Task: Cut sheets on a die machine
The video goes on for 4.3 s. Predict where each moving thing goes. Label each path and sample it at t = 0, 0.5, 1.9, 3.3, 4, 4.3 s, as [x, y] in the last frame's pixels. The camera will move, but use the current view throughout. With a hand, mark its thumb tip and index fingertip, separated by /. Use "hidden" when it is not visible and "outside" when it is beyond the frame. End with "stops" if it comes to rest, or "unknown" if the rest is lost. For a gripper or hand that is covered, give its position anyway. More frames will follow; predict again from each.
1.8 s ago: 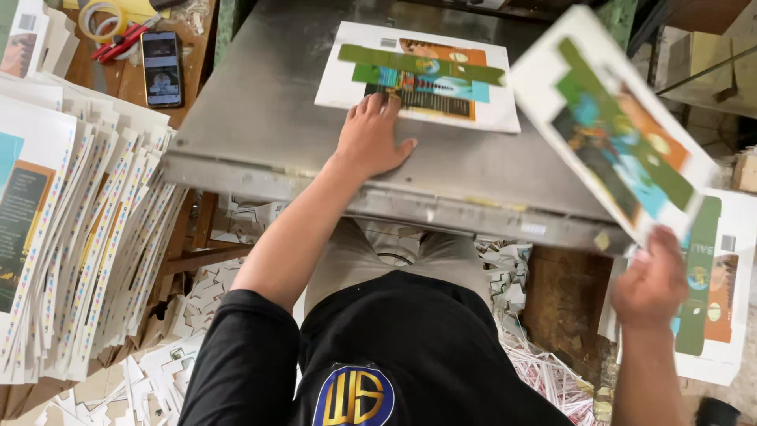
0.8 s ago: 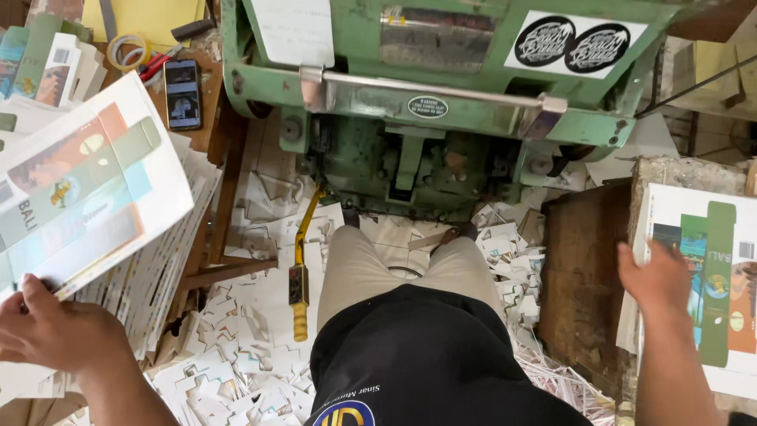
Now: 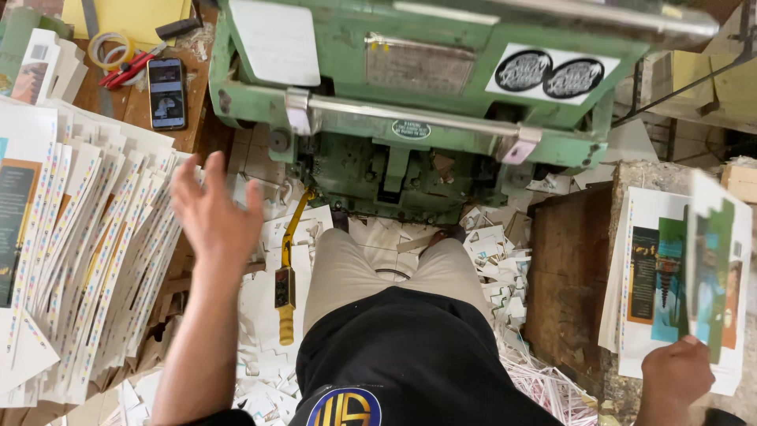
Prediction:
printed carton sheet: hidden [343, 123] [24, 227] hidden hidden hidden
printed carton sheet: [712, 263] [447, 147] hidden [48, 168] [20, 223] [20, 223]
printed carton sheet: [656, 278] [656, 278] [682, 284] hidden hidden hidden
printed carton sheet: hidden hidden hidden [679, 263] [682, 280] [701, 274]
left hand: [251, 182]/[216, 153] [397, 227]/[386, 178] [339, 214]/[316, 177] outside [293, 198]/[264, 162] [384, 199]/[373, 159]
right hand: [689, 342]/[686, 344] [538, 215]/[537, 198] [628, 331]/[636, 334] [541, 125]/[564, 90] [632, 330]/[636, 339] [676, 340]/[667, 349]

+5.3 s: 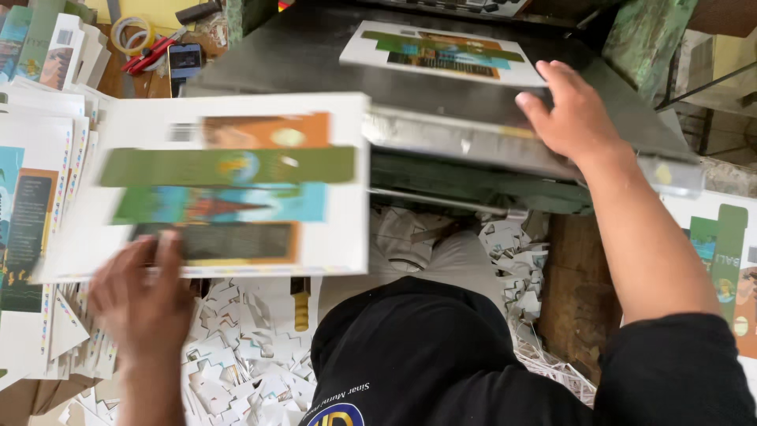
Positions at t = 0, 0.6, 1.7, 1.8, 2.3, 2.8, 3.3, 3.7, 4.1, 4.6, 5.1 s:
printed carton sheet: [219, 189] [52, 226] [52, 226] [52, 226] hidden hidden hidden hidden hidden hidden hidden
printed carton sheet: [440, 53] hidden [351, 147] [400, 201] [82, 150] [81, 205] [81, 205] [81, 205] [81, 205] hidden hidden
printed carton sheet: [721, 260] [715, 287] [462, 131] [438, 118] hidden hidden hidden [387, 106] [357, 206] [44, 194] [54, 213]
printed carton sheet: hidden hidden [714, 280] [714, 280] [714, 280] [707, 282] [746, 279] [524, 122] [432, 95] hidden hidden
printed carton sheet: hidden hidden hidden hidden hidden hidden [710, 268] [710, 268] [710, 268] [710, 268] [714, 286]
left hand: [160, 263]/[172, 234] [199, 212]/[139, 201] [408, 248]/[397, 197] [382, 269]/[379, 232] [24, 254]/[19, 240] [181, 198]/[119, 187] [410, 195]/[403, 158] [422, 192]/[409, 148] [307, 272]/[324, 250] [53, 283]/[25, 267] [273, 190]/[235, 160]
right hand: [525, 97]/[540, 64] [622, 330]/[658, 346] [529, 204]/[530, 187] [505, 182]/[508, 166] [569, 137]/[593, 102] [632, 332]/[650, 343] [711, 345]/[700, 351] [589, 231]/[594, 209] [500, 154]/[494, 133] [622, 223]/[651, 212] [646, 337]/[656, 340]

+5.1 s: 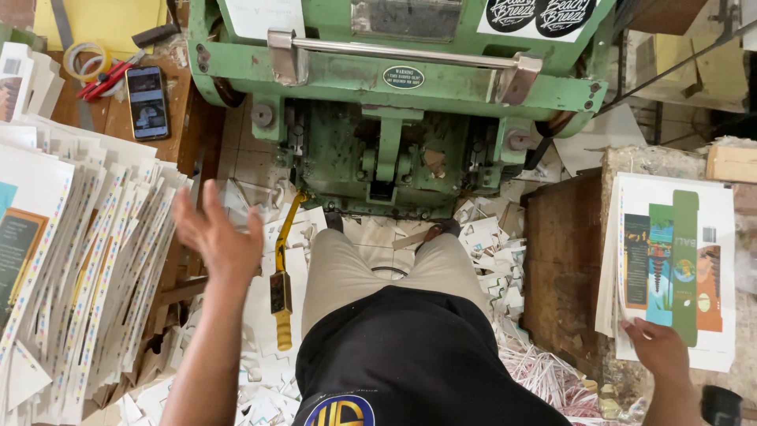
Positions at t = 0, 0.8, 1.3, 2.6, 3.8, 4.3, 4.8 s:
printed carton sheet: hidden [326, 124] [221, 212] [11, 251] hidden hidden hidden
printed carton sheet: [677, 266] [445, 140] [399, 70] [405, 43] [2, 221] outside outside
printed carton sheet: hidden [670, 254] [670, 254] [687, 256] hidden hidden [399, 57]
printed carton sheet: hidden hidden hidden [637, 249] [637, 249] [674, 269] [705, 180]
left hand: [247, 208]/[206, 180] [389, 220]/[377, 174] [172, 281]/[173, 260] [374, 193]/[365, 161] outside [138, 237]/[71, 225] [378, 149]/[364, 117]
right hand: [623, 320]/[633, 323] [525, 211]/[522, 193] [472, 113]/[484, 80] [658, 327]/[661, 326] [528, 152]/[544, 118] [619, 321]/[635, 329] [689, 297]/[701, 281]

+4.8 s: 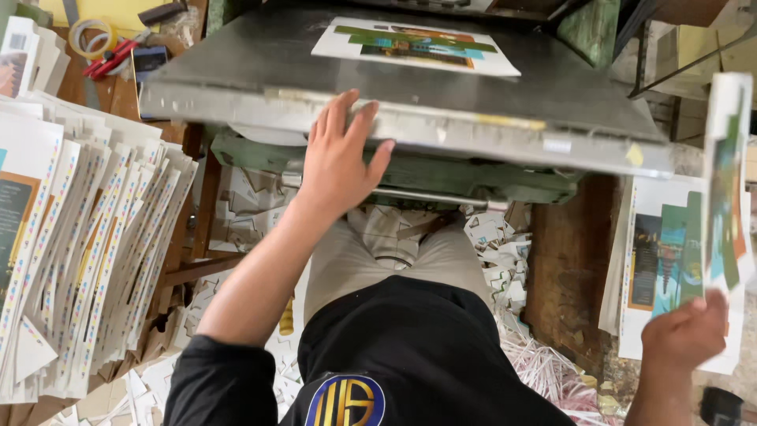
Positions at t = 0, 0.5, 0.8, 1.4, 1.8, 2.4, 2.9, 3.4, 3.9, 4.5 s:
printed carton sheet: [414, 45] [376, 208] [204, 204] [3, 234] [3, 234] [3, 234] [3, 234] hidden hidden hidden
printed carton sheet: [727, 183] [414, 109] [415, 50] hidden hidden [357, 98] [233, 203] outside stops
printed carton sheet: [668, 266] [668, 266] [668, 266] [668, 266] [684, 267] [500, 109] [411, 57] hidden hidden [364, 95]
printed carton sheet: hidden hidden hidden hidden hidden [655, 224] [655, 224] [655, 224] [686, 267] [484, 111]
left hand: [388, 141]/[375, 107] [338, 265]/[341, 239] [149, 305]/[145, 256] [120, 247]/[42, 248] [337, 190]/[313, 149] [397, 177]/[380, 136] [172, 281]/[185, 245] [76, 275]/outside [330, 189]/[305, 148] [404, 172]/[385, 128]
right hand: [701, 303]/[714, 287] [485, 170]/[490, 150] [492, 82]/[506, 41] [620, 302]/[645, 346] [639, 316]/[643, 323] [564, 212]/[567, 191] [483, 97]/[502, 56] [626, 264]/[658, 272] [642, 317]/[646, 324] [582, 219]/[582, 197]

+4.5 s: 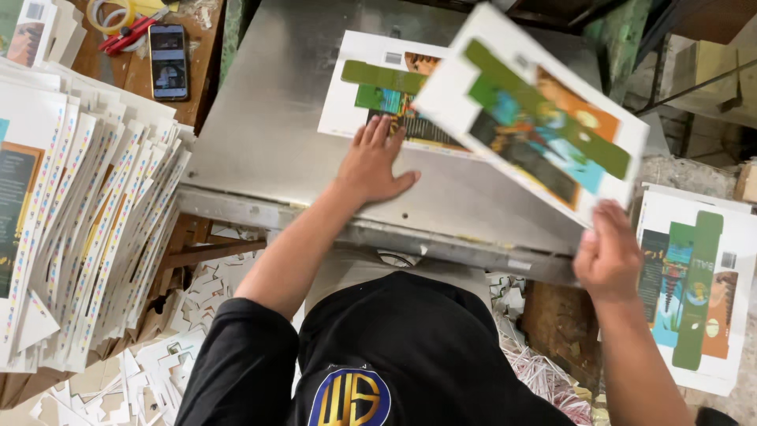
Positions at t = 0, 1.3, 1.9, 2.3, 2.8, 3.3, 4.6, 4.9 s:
printed carton sheet: [384, 92] [17, 207] [17, 207] [17, 207] [17, 207] hidden hidden hidden
printed carton sheet: [532, 116] hidden [441, 37] [349, 136] [147, 170] [12, 197] stops
printed carton sheet: [692, 288] [689, 289] [727, 276] [453, 122] [443, 27] hidden [377, 207] [233, 182]
printed carton sheet: hidden hidden [675, 281] [675, 281] [675, 281] [683, 285] [422, 104] [436, 48]
left hand: [419, 172]/[403, 127] [247, 191]/[209, 164] [417, 168]/[414, 133] [403, 241]/[393, 189] [78, 241]/[99, 229] [111, 230]/[39, 226] [322, 262]/[333, 239] [160, 255]/[172, 235]
right hand: [595, 233]/[597, 210] [621, 328]/[640, 336] [718, 336]/[701, 343] [520, 196]/[525, 181] [525, 68]/[549, 26] [621, 314]/[646, 362] [485, 168]/[491, 149] [512, 89]/[536, 44]

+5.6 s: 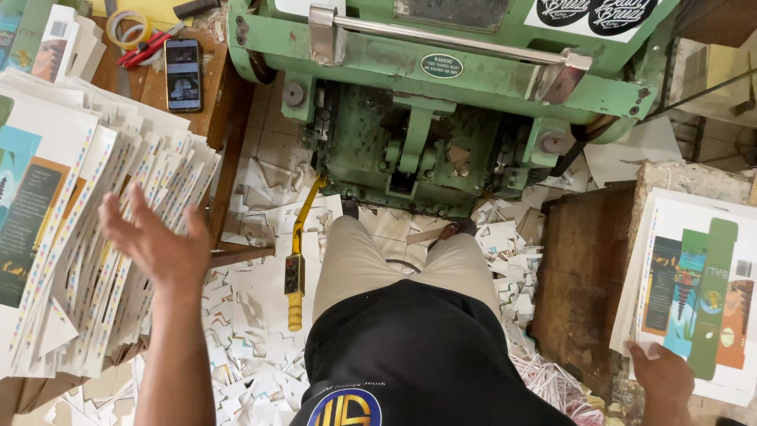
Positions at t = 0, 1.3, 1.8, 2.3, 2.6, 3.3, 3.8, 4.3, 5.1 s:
printed carton sheet: hidden [430, 113] [402, 114] [351, 214] [281, 235] [340, 231] [350, 232] [330, 228] [316, 228]
printed carton sheet: [704, 296] [738, 291] [541, 129] [431, 109] [429, 109] stops
left hand: [185, 205]/[130, 184] [370, 275]/[355, 250] [420, 191]/[402, 149] [296, 264]/[308, 243] [189, 283]/[209, 257] [274, 283]/[289, 262] [255, 253]/[238, 245] [235, 265]/[230, 254] [232, 245]/[226, 228]
right hand: [629, 338]/[651, 348] [703, 353]/[690, 372] [602, 231]/[612, 212] [491, 177]/[496, 153] [487, 179]/[506, 139] [484, 177]/[512, 114] stops

